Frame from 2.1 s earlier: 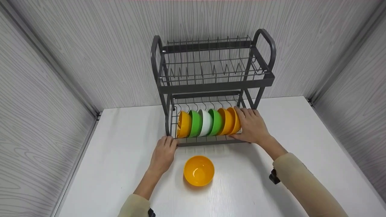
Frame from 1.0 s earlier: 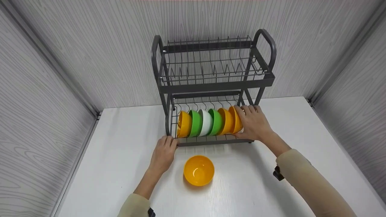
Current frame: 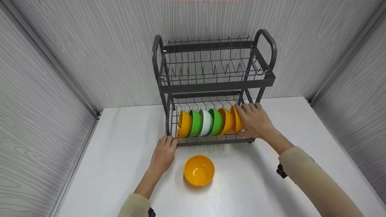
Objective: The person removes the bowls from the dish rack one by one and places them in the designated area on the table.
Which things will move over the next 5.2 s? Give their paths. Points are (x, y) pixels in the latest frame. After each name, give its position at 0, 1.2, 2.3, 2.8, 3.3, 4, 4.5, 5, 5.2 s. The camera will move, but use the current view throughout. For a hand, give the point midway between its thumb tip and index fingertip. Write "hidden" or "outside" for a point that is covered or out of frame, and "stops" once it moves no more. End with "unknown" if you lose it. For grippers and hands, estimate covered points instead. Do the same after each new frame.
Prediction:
orange plastic bowl: (238, 119) (241, 118) (247, 121) (249, 126) (247, 132) (245, 139) (243, 146) (240, 150) (239, 150)
right hand: (233, 116) (237, 116) (245, 119) (247, 124) (245, 130) (244, 138) (242, 145) (240, 148) (239, 148)

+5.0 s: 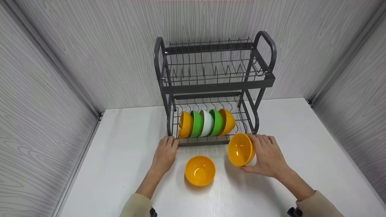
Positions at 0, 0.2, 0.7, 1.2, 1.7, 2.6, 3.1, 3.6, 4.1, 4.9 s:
orange plastic bowl: (241, 150) (240, 150) (236, 151) (233, 152) (228, 152) (220, 155) (217, 157) (217, 158) (215, 158) (212, 159)
left hand: (176, 141) (176, 140) (179, 144) (185, 149) (193, 155) (207, 165) (207, 165) (207, 167) (206, 169) (202, 168)
right hand: (241, 148) (240, 148) (236, 150) (233, 151) (228, 151) (221, 154) (218, 155) (217, 155) (215, 155) (214, 155)

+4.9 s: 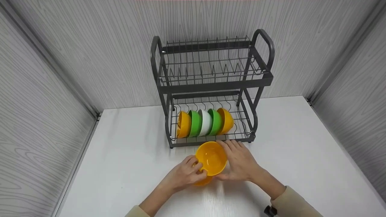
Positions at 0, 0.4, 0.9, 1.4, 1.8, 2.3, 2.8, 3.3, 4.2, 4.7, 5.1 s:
orange plastic bowl: (211, 159) (208, 160) (205, 162) (202, 165) (201, 166) stops
left hand: (201, 168) (198, 169) (195, 172) (192, 175) stops
right hand: (212, 155) (210, 156) (207, 159) (204, 161) (203, 163) stops

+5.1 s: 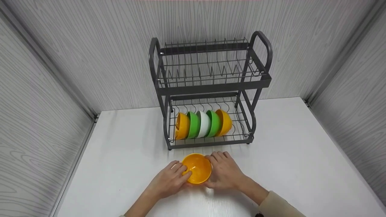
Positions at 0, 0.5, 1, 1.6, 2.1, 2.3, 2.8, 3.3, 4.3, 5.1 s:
left hand: (189, 176) (183, 165) (176, 151) (173, 144) (173, 142) (173, 142) (171, 142) stops
right hand: (201, 167) (201, 167) (201, 167) (201, 167) (201, 167) (201, 167) (201, 167) (202, 165) (218, 148) (224, 133)

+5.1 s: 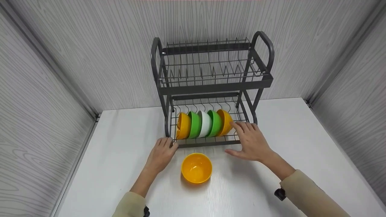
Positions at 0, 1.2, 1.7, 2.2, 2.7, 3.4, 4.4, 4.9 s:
right hand: (225, 133) (224, 122) (221, 121) (219, 120) stops

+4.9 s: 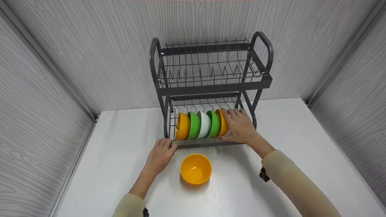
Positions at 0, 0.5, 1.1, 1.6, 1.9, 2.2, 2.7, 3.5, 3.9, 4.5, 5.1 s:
orange plastic bowl: (223, 122) (223, 122) (224, 121) (226, 120) (228, 120) (229, 119) (232, 121) (235, 126) (235, 128) (234, 136) (233, 141)
right hand: (217, 120) (218, 120) (219, 120) (222, 118) (224, 117) (225, 117) (228, 118) (231, 123) (231, 126) (232, 134) (230, 139)

